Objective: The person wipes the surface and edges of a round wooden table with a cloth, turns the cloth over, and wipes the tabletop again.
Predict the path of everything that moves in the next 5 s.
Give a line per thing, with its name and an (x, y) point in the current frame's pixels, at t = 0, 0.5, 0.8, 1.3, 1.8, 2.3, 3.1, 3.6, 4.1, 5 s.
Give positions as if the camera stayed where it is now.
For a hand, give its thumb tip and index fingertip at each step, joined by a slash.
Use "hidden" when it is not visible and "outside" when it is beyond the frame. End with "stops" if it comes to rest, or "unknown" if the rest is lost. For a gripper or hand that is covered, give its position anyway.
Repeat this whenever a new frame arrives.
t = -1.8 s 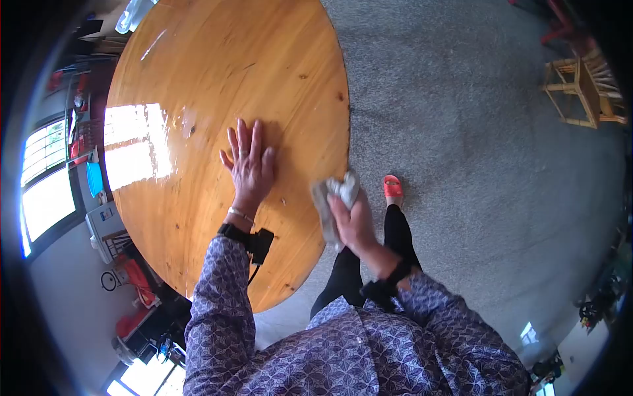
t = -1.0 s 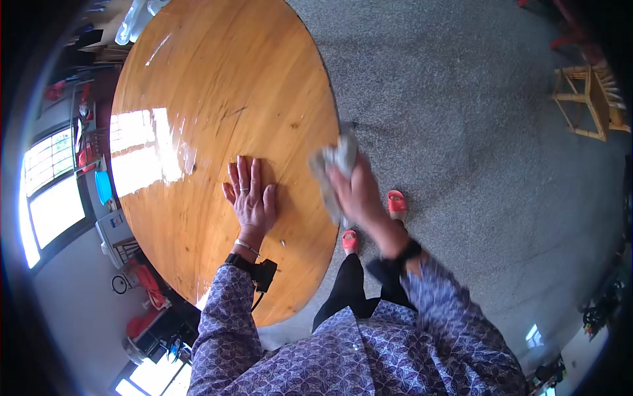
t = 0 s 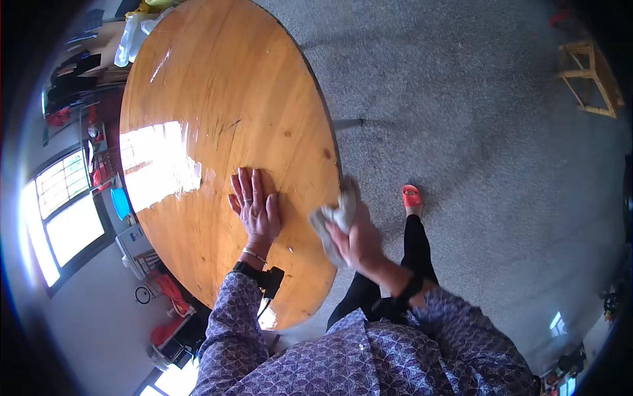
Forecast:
grey cloth with steel wool scrubber: (333, 218) (291, 64) (330, 175) (312, 112) (267, 146) (224, 154) (248, 189) (266, 270) (225, 306) (204, 289)
left hand: (274, 194)/(253, 170) (274, 195)/(253, 170) (272, 194)/(252, 170) (275, 196)/(255, 172) (259, 198)/(238, 179) (253, 305)/(241, 304) unknown
right hand: (327, 210)/(347, 178) (283, 50)/(303, 47) (324, 176)/(340, 150) (302, 101)/(319, 89) (271, 169)/(251, 152) (226, 167)/(209, 154) (255, 202)/(235, 180) (281, 278)/(257, 266) (231, 312)/(220, 307) (208, 293)/(199, 288)

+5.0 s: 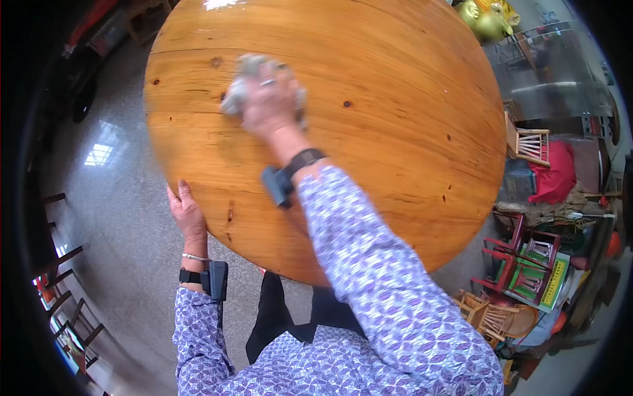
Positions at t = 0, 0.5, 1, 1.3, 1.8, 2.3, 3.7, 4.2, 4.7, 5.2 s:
grey cloth with steel wool scrubber: (259, 90) (412, 120) (369, 145) (351, 182) (355, 210) (361, 213) (429, 199) (409, 125) (367, 73) (470, 117)
left hand: (181, 180)/(177, 173) (181, 178)/(175, 172) (184, 180)/(170, 177) (293, 192)/(292, 171) (318, 199)/(324, 192) (336, 204)/(334, 195) (335, 200)/(339, 190) (212, 175)/(203, 153) (204, 173)/(193, 148) (202, 175)/(191, 151)
right hand: (247, 98)/(252, 75) (398, 114)/(411, 101) (404, 135)/(377, 122) (380, 164)/(350, 155) (380, 193)/(353, 186) (382, 194)/(359, 186) (422, 196)/(423, 185) (401, 124)/(411, 112) (355, 70)/(363, 61) (465, 113)/(472, 107)

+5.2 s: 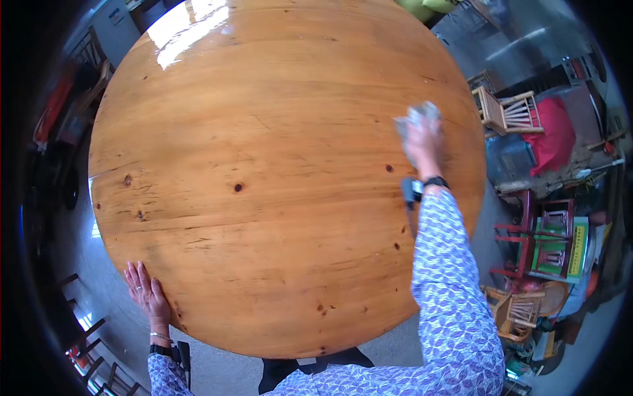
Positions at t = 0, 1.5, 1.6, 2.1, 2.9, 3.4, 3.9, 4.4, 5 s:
grey cloth with steel wool scrubber: (418, 127) (449, 190) (435, 205) (239, 159) (288, 136) (115, 183) (358, 151) (173, 270) (421, 232)
left hand: (152, 280)/(138, 263) (152, 277)/(138, 261) (153, 277)/(138, 261) (154, 277)/(139, 261) (156, 279)/(139, 262) (155, 279)/(139, 263) (155, 280)/(138, 264) (151, 274)/(132, 261) (198, 328)/(196, 317)
right hand: (409, 124)/(419, 112) (442, 183)/(456, 179) (426, 197)/(443, 191) (224, 172)/(231, 141) (270, 146)/(280, 121) (106, 200)/(103, 181) (340, 141)/(359, 129) (167, 284)/(162, 265) (409, 239)/(424, 223)

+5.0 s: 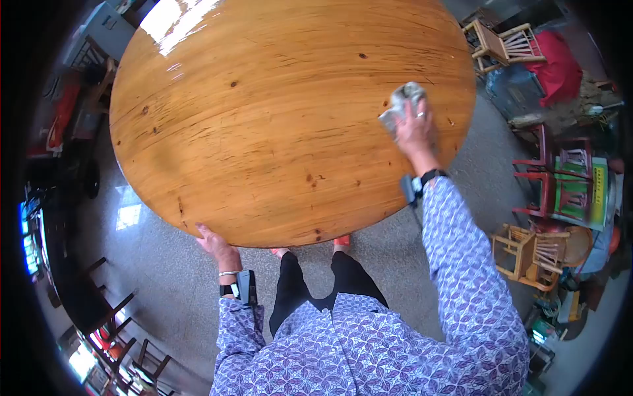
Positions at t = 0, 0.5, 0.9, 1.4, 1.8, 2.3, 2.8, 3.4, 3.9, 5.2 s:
grey cloth with steel wool scrubber: (405, 109) (291, 182) (419, 144) (392, 185) (458, 89) (423, 113) (465, 64) (460, 123) (463, 45) (436, 62)
left hand: (196, 223)/(198, 220) (199, 224)/(202, 224) (200, 222)/(199, 223) (246, 184)/(222, 173) (339, 132)/(321, 112) (328, 135)/(312, 116) (327, 135)/(312, 117) (330, 132)/(314, 115) (324, 137)/(307, 120) (392, 87)/(378, 70)
right hand: (394, 115)/(407, 101) (285, 198)/(278, 179) (407, 155)/(416, 137) (383, 207)/(387, 185) (454, 91)/(464, 78) (419, 129)/(414, 108) (465, 61)/(473, 54) (461, 114)/(460, 112) (461, 41)/(464, 38) (436, 71)/(430, 59)

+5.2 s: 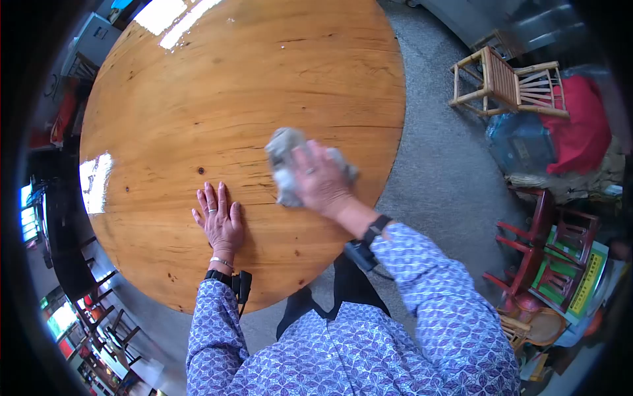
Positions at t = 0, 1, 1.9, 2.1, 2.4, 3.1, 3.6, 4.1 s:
grey cloth with steel wool scrubber: (301, 166) (354, 149) (392, 93) (389, 40) (394, 57) (375, 8) (376, 46) (281, 37)
left hand: (235, 205)/(220, 184) (234, 203)/(219, 183) (232, 199)/(215, 181) (271, 162)/(253, 143) (288, 134)/(268, 115) (290, 132)/(268, 113) (294, 133)/(271, 116) unknown
right hand: (295, 183)/(292, 161) (346, 167)/(351, 139) (378, 106)/(406, 81) (382, 49)/(402, 30) (393, 57)/(391, 53) (371, 10)/(377, 1) (375, 61)/(375, 41) (273, 48)/(269, 28)

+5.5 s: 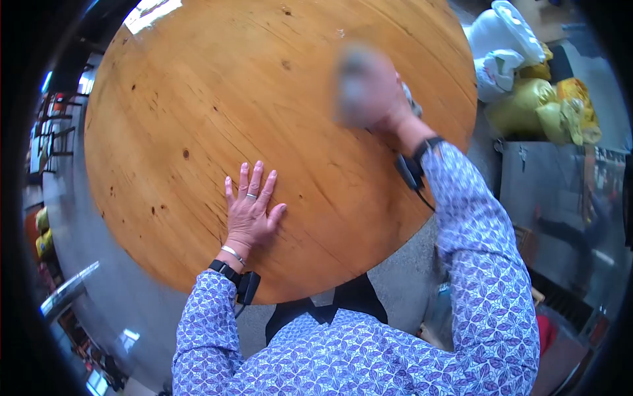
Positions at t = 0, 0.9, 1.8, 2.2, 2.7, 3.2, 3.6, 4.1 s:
grey cloth with steel wool scrubber: (366, 87) (290, 40) (296, 63) (356, 29) (355, 119) (372, 70) (360, 53) (412, 116)
left hand: (280, 206)/(272, 173) (282, 206)/(271, 176) (281, 206)/(272, 174) (282, 207)/(272, 176) (283, 206)/(272, 175) (282, 207)/(271, 176) (280, 207)/(270, 175) (290, 187)/(270, 161)
right hand: (354, 102)/(355, 71) (279, 61)/(281, 36) (285, 77)/(289, 48) (336, 36)/(348, 14) (349, 140)/(344, 110) (357, 85)/(368, 53) (343, 59)/(348, 39) (401, 133)/(405, 106)

